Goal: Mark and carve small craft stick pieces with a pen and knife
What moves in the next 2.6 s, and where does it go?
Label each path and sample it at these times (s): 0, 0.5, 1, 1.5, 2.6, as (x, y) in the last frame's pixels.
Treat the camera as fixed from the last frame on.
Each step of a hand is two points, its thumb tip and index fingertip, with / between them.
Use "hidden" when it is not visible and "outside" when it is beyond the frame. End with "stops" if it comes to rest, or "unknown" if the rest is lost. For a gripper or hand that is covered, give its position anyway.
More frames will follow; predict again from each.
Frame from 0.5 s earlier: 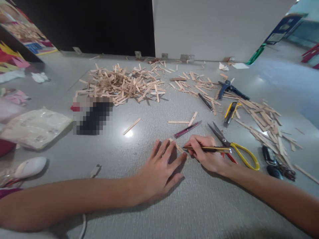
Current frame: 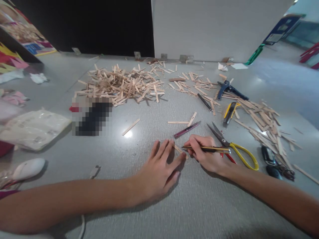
right hand: (186, 138)/(190, 153) (185, 138)/(189, 153) (185, 139)/(189, 153) (185, 136)/(189, 151) (190, 135)/(185, 148)

